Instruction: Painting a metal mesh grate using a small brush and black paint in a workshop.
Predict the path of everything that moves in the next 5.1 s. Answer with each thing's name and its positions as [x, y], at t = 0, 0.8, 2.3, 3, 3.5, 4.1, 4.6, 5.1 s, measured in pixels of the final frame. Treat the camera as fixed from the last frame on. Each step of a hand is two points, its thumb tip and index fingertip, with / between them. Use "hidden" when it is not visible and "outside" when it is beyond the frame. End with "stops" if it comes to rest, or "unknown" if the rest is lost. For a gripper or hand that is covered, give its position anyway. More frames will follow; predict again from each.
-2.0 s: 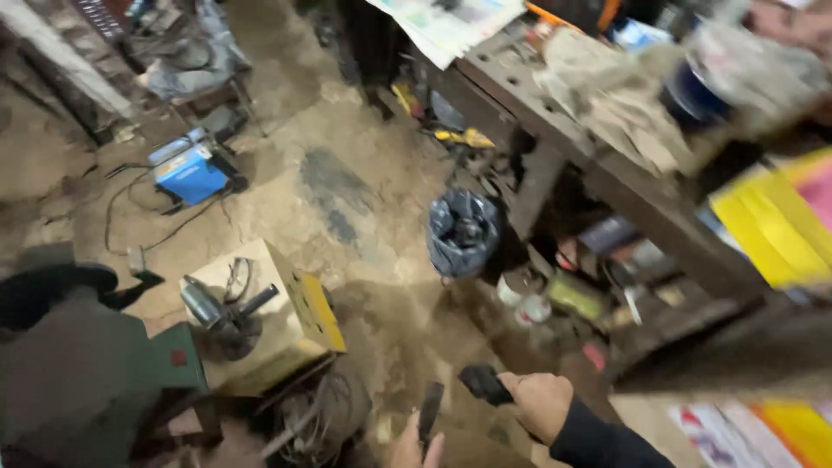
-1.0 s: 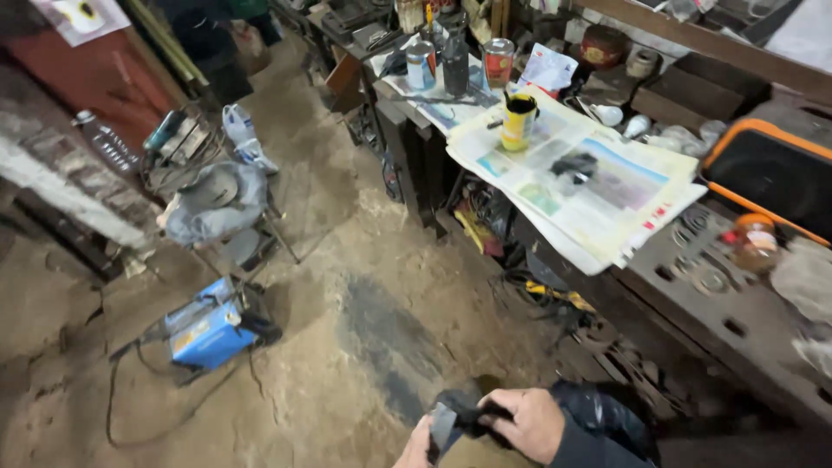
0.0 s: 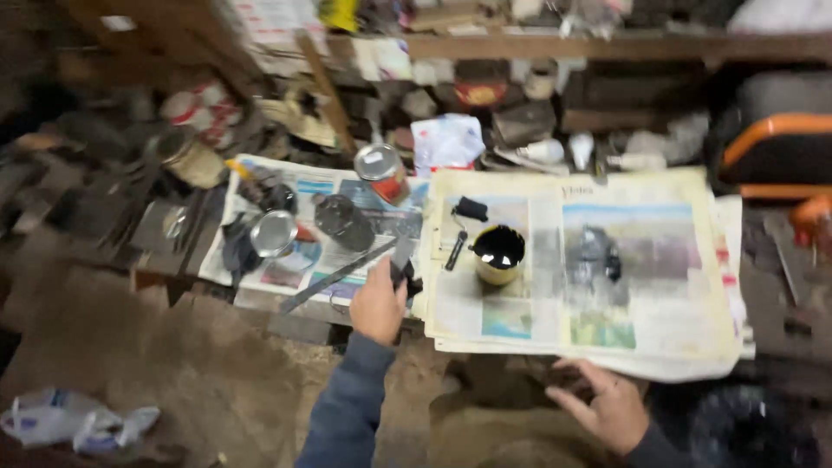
small black paint roller: [463, 227] [463, 226] [477, 228] [483, 237] [483, 233] [484, 219] stops
thin black stirring stick: hidden [485, 271] [532, 228] [535, 235] [533, 236] [529, 230] stops
black rag: [404, 278] [397, 256] stops
left hand: [405, 288]/[387, 263] [464, 266]/[450, 256] [457, 270]/[461, 246] [462, 278]/[473, 256] [466, 271]/[476, 248] [472, 255]/[478, 245] stops
right hand: [554, 394]/[561, 365] [513, 295]/[537, 254] [536, 236]/[536, 219] [533, 241]/[532, 222] stops

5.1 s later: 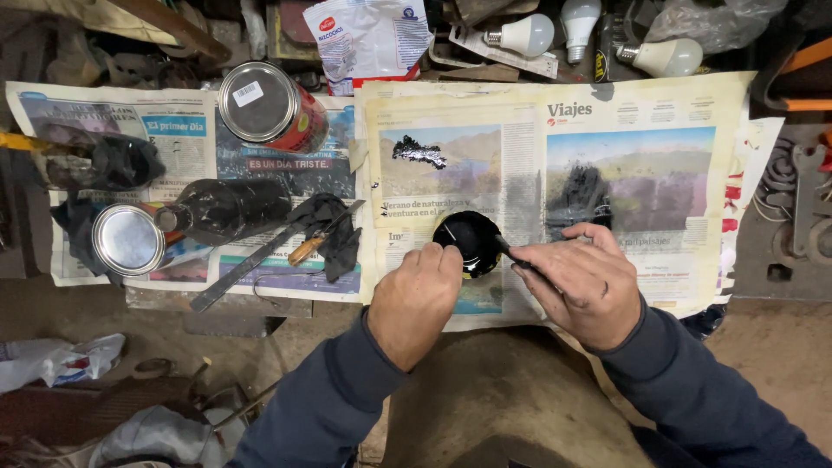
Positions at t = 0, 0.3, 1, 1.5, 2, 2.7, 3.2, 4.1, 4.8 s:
small black paint roller: [452, 242] [454, 242] [455, 240] [455, 239] [454, 243] [456, 238] [456, 240] [456, 239] [445, 265]
left hand: [441, 275]/[445, 266] [439, 280]/[444, 270] [435, 281]/[442, 268] [435, 274]/[441, 263] [434, 287]/[441, 266] [439, 276]/[443, 267] [436, 281]/[441, 268] [435, 281]/[442, 264] [413, 313]/[411, 289]
right hand: [519, 268]/[518, 250] [527, 273]/[525, 255] [532, 286]/[527, 267] [528, 281]/[523, 261] [531, 286]/[530, 268] [522, 284]/[520, 267] [531, 282]/[529, 264] [546, 287]/[544, 267] [511, 256]/[507, 235]

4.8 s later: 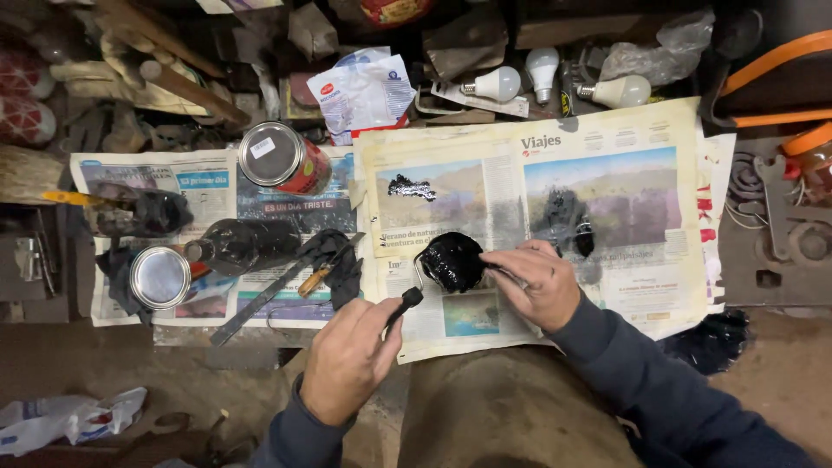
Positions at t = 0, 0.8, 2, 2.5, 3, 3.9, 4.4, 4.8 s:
yellow can of black paint: [452, 263] [463, 283] outside outside outside outside outside outside
small black paint roller: [425, 278] [404, 271] outside hidden hidden outside outside outside
thin black stirring stick: [497, 269] [482, 298] outside outside outside outside outside outside
left hand: [399, 324]/[395, 300] [336, 288]/[355, 282] outside unknown
right hand: [493, 274]/[486, 254] [444, 295]/[456, 260] outside outside outside outside outside outside

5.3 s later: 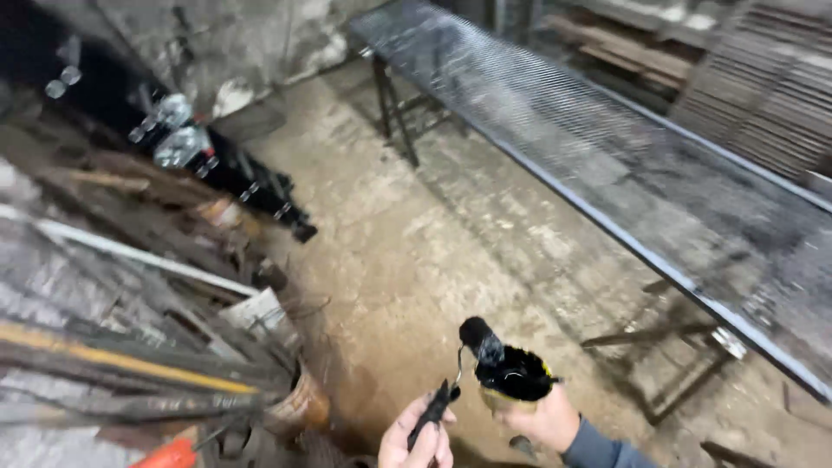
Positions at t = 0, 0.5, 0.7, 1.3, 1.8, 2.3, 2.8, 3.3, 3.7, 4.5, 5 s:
yellow can of black paint: [515, 380] [420, 205] [395, 155] [373, 68] [375, 51] [374, 27] [369, 25] [366, 18] [364, 10] [367, 23] [364, 16]
small black paint roller: [460, 367] [386, 198] [368, 150] [335, 57] [335, 10] [338, 6] [354, 16] [347, 21] [359, 18] [363, 17] [382, 5]
thin black stirring stick: [546, 380] [443, 199] [415, 149] [387, 64] [386, 50] [382, 28] [371, 26] [367, 17] [366, 8] [368, 21] [364, 14]
left hand: [430, 423]/[434, 392] [366, 236]/[368, 223] [347, 176]/[352, 169] [316, 75]/[320, 71] [315, 17]/[323, 18] [328, 11]/[332, 11] [346, 21]/[350, 18] [338, 24]/[343, 21] [349, 23]/[353, 21] [353, 23]/[358, 19] [374, 10]/[377, 8]
right hand: [498, 411]/[494, 376] [412, 230]/[409, 212] [385, 174]/[383, 155] [363, 82]/[365, 73] [360, 59]/[369, 52] [359, 33]/[367, 28] [354, 27]/[364, 25] [353, 21]/[363, 18] [351, 11]/[363, 10] [352, 23]/[364, 23] [351, 16]/[364, 15]

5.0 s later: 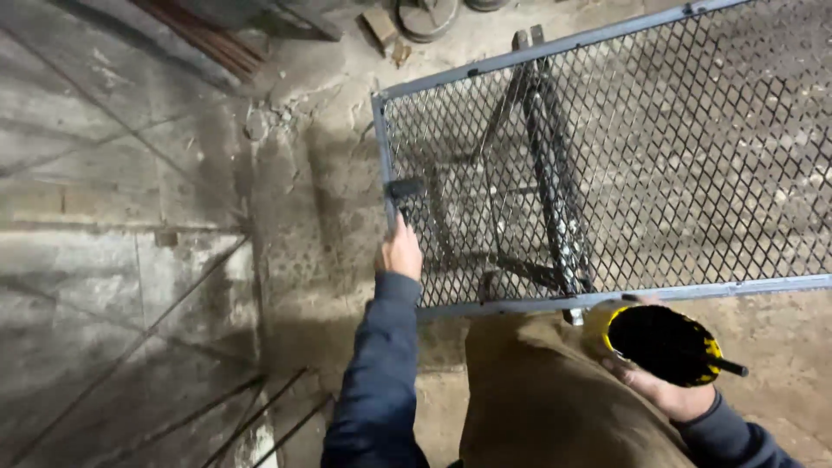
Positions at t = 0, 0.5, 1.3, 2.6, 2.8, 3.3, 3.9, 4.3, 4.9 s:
yellow can of black paint: [655, 342] [626, 332] [633, 327] [633, 326] [635, 332] [640, 323] [648, 333] [639, 349] [657, 382]
small black paint roller: [402, 203] [404, 199] [388, 115] [412, 153] [408, 113] [419, 237] [421, 254] [421, 228] [422, 257]
thin black stirring stick: [724, 365] [689, 358] [697, 355] [695, 353] [698, 359] [706, 346] [714, 360] [706, 378] [726, 406]
left hand: [411, 230]/[400, 217] [411, 225]/[399, 208] [398, 149]/[389, 136] [417, 174]/[408, 161] [416, 142]/[407, 133] [424, 266]/[412, 245] [425, 287]/[416, 268] [431, 268]/[419, 250] [425, 302]/[418, 278]
right hand: [620, 372]/[620, 331] [591, 360]/[604, 310] [591, 350]/[605, 305] [599, 352]/[619, 297] [595, 353]/[609, 309] [599, 347]/[605, 313] [601, 357]/[619, 309] [590, 369]/[599, 335] [621, 414]/[621, 379]

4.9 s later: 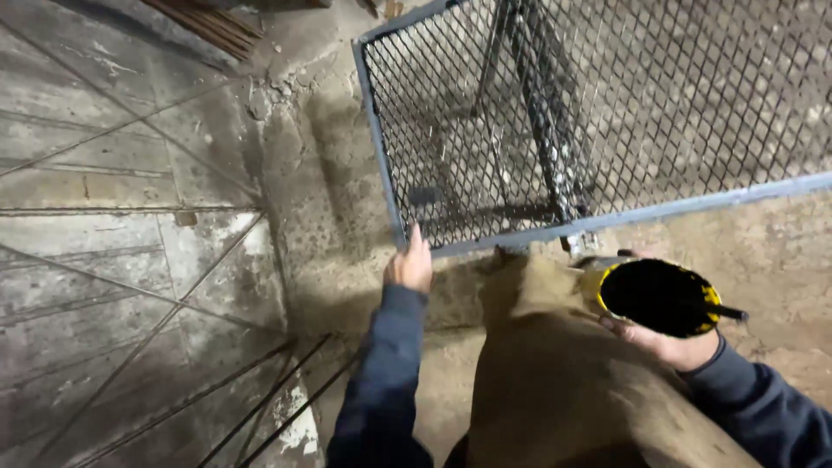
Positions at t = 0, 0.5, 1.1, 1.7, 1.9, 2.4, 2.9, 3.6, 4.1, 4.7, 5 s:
yellow can of black paint: [653, 296] [661, 299] [664, 301] [674, 297] [687, 303] [691, 297] [690, 290] [660, 260] [665, 263] [675, 270] [678, 273]
small black paint roller: [420, 208] [437, 224] [453, 254] [445, 228] [434, 149] [442, 210] [411, 66] [419, 50] [424, 48] [438, 57] [448, 165]
thin black stirring stick: [723, 311] [734, 320] [734, 321] [747, 318] [763, 330] [764, 318] [761, 319] [727, 284] [730, 290] [741, 299] [745, 302]
left hand: [426, 251]/[418, 229] [445, 263]/[433, 244] [459, 287]/[445, 267] [452, 257]/[440, 237] [443, 178]/[431, 163] [452, 244]/[438, 225] [421, 93]/[411, 85] [426, 83]/[416, 71] [431, 75]/[423, 65] [443, 81]/[435, 83] [458, 193]/[444, 173]
right hand: [618, 332]/[616, 298] [611, 332]/[618, 298] [620, 332]/[627, 287] [637, 332]/[642, 280] [646, 335]/[654, 282] [648, 332]/[651, 293] [630, 309]/[652, 265] [611, 283]/[627, 246] [609, 280]/[632, 245] [613, 283]/[639, 249] [615, 290]/[644, 249]

